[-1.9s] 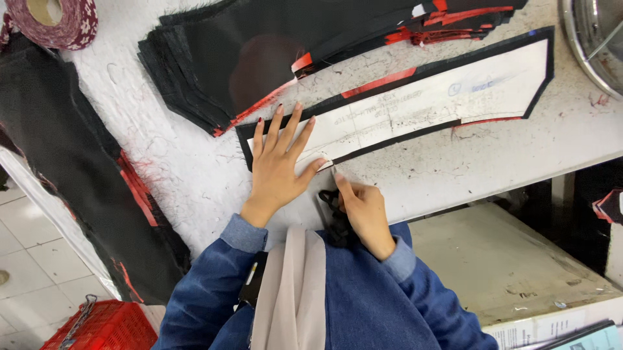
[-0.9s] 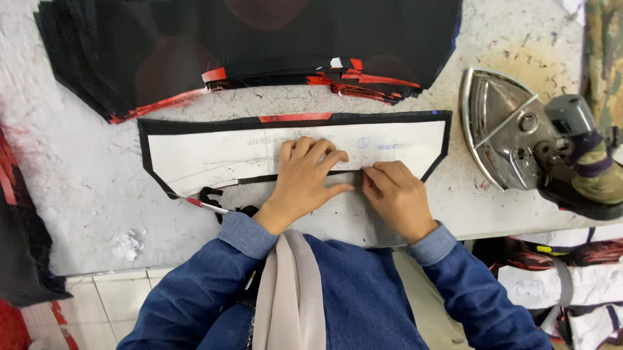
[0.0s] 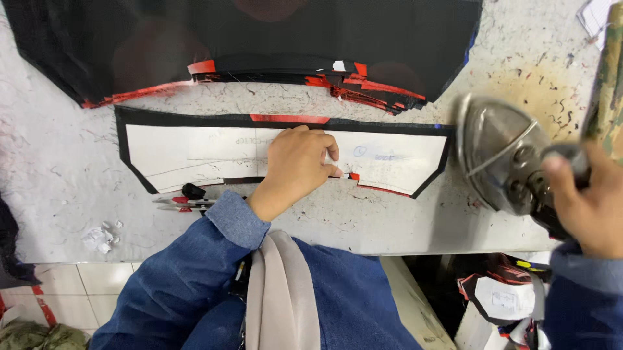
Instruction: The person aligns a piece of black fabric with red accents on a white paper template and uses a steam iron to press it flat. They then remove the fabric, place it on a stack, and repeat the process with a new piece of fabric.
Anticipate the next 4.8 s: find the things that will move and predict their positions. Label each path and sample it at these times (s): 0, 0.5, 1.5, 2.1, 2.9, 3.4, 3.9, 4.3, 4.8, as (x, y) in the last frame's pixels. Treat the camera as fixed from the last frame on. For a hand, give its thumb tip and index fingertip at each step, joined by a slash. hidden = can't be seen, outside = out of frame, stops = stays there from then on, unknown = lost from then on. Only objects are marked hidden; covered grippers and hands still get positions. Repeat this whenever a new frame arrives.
steam iron: (526, 170) (416, 209) (396, 222) (393, 198) (348, 201) (318, 213) (266, 204) (272, 205) (429, 202)
left hand: (342, 174)/(332, 161) (331, 160)/(331, 162) (307, 175)/(290, 154) (280, 181)/(258, 152) (241, 183)/(229, 182) (235, 174)/(212, 165) (174, 183)/(153, 174) (156, 188)/(136, 177) (158, 188)/(137, 178)
right hand: (552, 155)/(552, 158) (366, 245)/(403, 229) (350, 263)/(383, 241) (365, 202)/(397, 186) (302, 221)/(336, 202) (261, 255)/(303, 233) (204, 228)/(242, 207) (215, 226)/(254, 205) (397, 192)/(429, 174)

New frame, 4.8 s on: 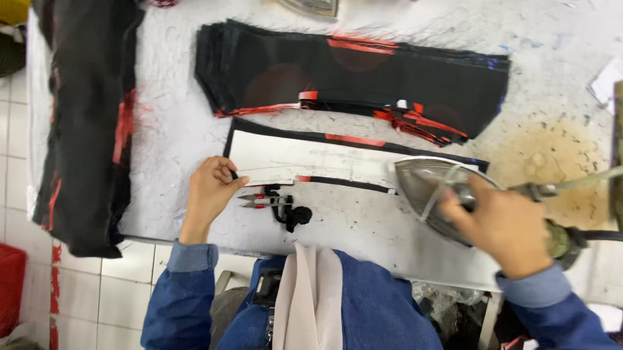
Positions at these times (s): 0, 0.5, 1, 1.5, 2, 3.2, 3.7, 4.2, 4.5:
white paper template: (347, 162) (347, 162) (348, 161) (349, 154) (338, 230) stops
steam iron: (472, 204) (597, 210) stops
black fabric piece with red accents: (354, 141) (354, 141) (354, 141) (354, 141) (354, 141) (359, 72) (358, 77) stops
black fabric piece with red accents: (86, 117) (86, 117) (86, 117) (86, 117) (86, 117) (86, 117) (86, 117) (86, 117) (73, 118)
left hand: (247, 181)/(234, 171) (252, 182)/(231, 166) (252, 180)/(232, 167) (238, 179)/(226, 159) (227, 160)/(217, 152) (243, 60)/(222, 53) (117, 164)/(99, 161) (71, 157)/(59, 157) (66, 151)/(58, 154)
right hand: (443, 198)/(470, 191) (438, 179)/(433, 171) (402, 185)/(423, 184) (392, 160)/(406, 151) (382, 241)/(371, 219) (493, 103)/(511, 94) unknown

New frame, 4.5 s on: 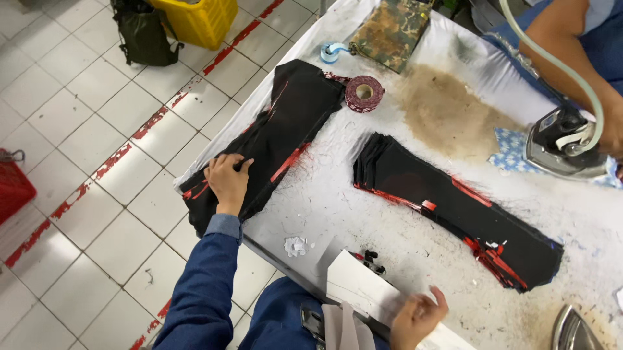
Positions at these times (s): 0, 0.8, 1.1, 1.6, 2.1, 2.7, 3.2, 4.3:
black fabric piece with red accents: (268, 144) (421, 313) (451, 337) outside (485, 337) (442, 315) (433, 309) (425, 308)
small white sticker: hidden hidden hidden hidden outside (455, 330) (447, 335) (445, 327)
left hand: (250, 160)/(243, 159) (388, 326)/(390, 326) outside/(457, 315) outside outside/(495, 346) (455, 342)/(455, 318) (439, 338)/(427, 330) (442, 332)/(441, 311)
right hand: (418, 303)/(436, 290) (454, 314)/(452, 309) outside/(464, 335) outside outside outside/(460, 336) (452, 344)/(449, 344) (451, 331)/(448, 336)

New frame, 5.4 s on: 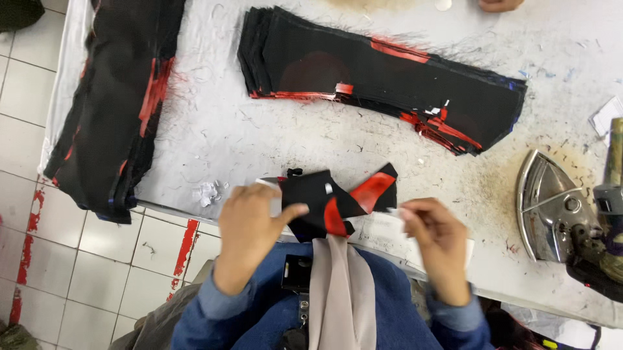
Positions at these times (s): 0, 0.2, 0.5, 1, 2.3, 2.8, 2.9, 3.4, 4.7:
black fabric piece with red accents: (326, 202) (325, 191) (325, 191) (313, 196) (370, 197) stops
small white sticker: (393, 211) (337, 218) (307, 228) (197, 200) hidden hidden hidden hidden hidden
left hand: (311, 212)/(284, 200) (332, 228)/(329, 209) (288, 219)/(295, 218) (206, 209)/(203, 203) (369, 237)/(372, 236) (363, 244)/(365, 243) (364, 244)/(366, 242) (366, 248)/(370, 248) (377, 255)/(376, 252)
right hand: (402, 213)/(401, 209) (346, 215)/(348, 225) (315, 235)/(319, 238) (324, 181)/(331, 181) (380, 247)/(379, 232) (373, 252)/(371, 240) (372, 248)/(370, 245) (376, 254)/(376, 245) (383, 256)/(380, 253)

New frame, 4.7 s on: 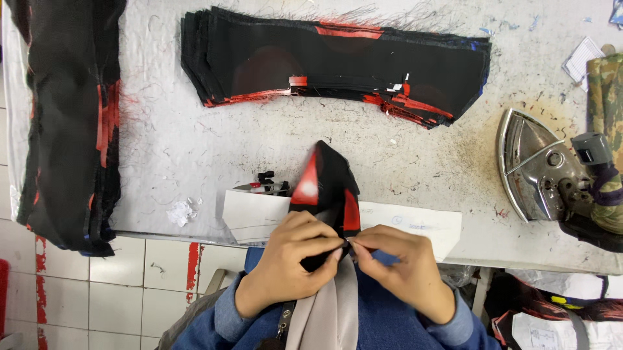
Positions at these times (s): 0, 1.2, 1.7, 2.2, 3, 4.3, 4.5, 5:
black fabric piece with red accents: (327, 194) (330, 197) (334, 200) (331, 198) (321, 195) (325, 198) (350, 199) (349, 153)
left hand: (346, 250)/(345, 247) (340, 245)/(341, 251) (341, 253)/(337, 265) (344, 253)/(340, 260) (229, 205)/(239, 209) (279, 204)/(267, 185) (293, 201)/(273, 198) (230, 146)/(233, 154)
right hand: (354, 249)/(351, 247) (352, 254)/(348, 245) (352, 262)/(350, 257) (357, 261)/(350, 248) (344, 223)/(342, 244) (370, 197)/(374, 172) (415, 209)/(418, 195) (480, 196)/(480, 185)

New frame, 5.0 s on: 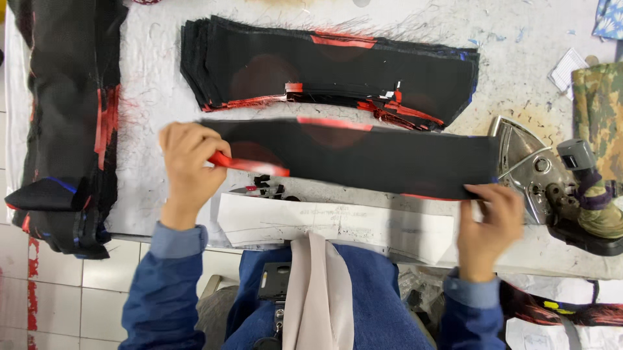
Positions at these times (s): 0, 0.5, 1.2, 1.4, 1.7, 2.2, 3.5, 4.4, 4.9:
white paper template: (339, 223) (339, 223) (339, 223) (339, 223) (339, 223) (339, 223) (374, 231) (332, 158) (332, 157)
black fabric piece with red accents: (341, 156) (342, 166) (352, 168) (349, 166) (341, 158) (338, 157) (332, 130) stops
left hand: (225, 148)/(227, 156) (233, 139)/(216, 147) (238, 139)/(232, 138) (225, 136)/(227, 132) (226, 131)/(218, 124) (222, 133)/(217, 139) (288, 221)/(276, 201) (235, 133)/(223, 136) (236, 132)/(221, 134)
right hand: (468, 198)/(468, 187) (450, 170)/(469, 171) (453, 169)/(463, 174) (457, 165)/(467, 171) (453, 160)/(454, 177) (450, 158)/(453, 173) (454, 239)/(451, 234) (438, 167)/(444, 177) (439, 167)/(443, 177)

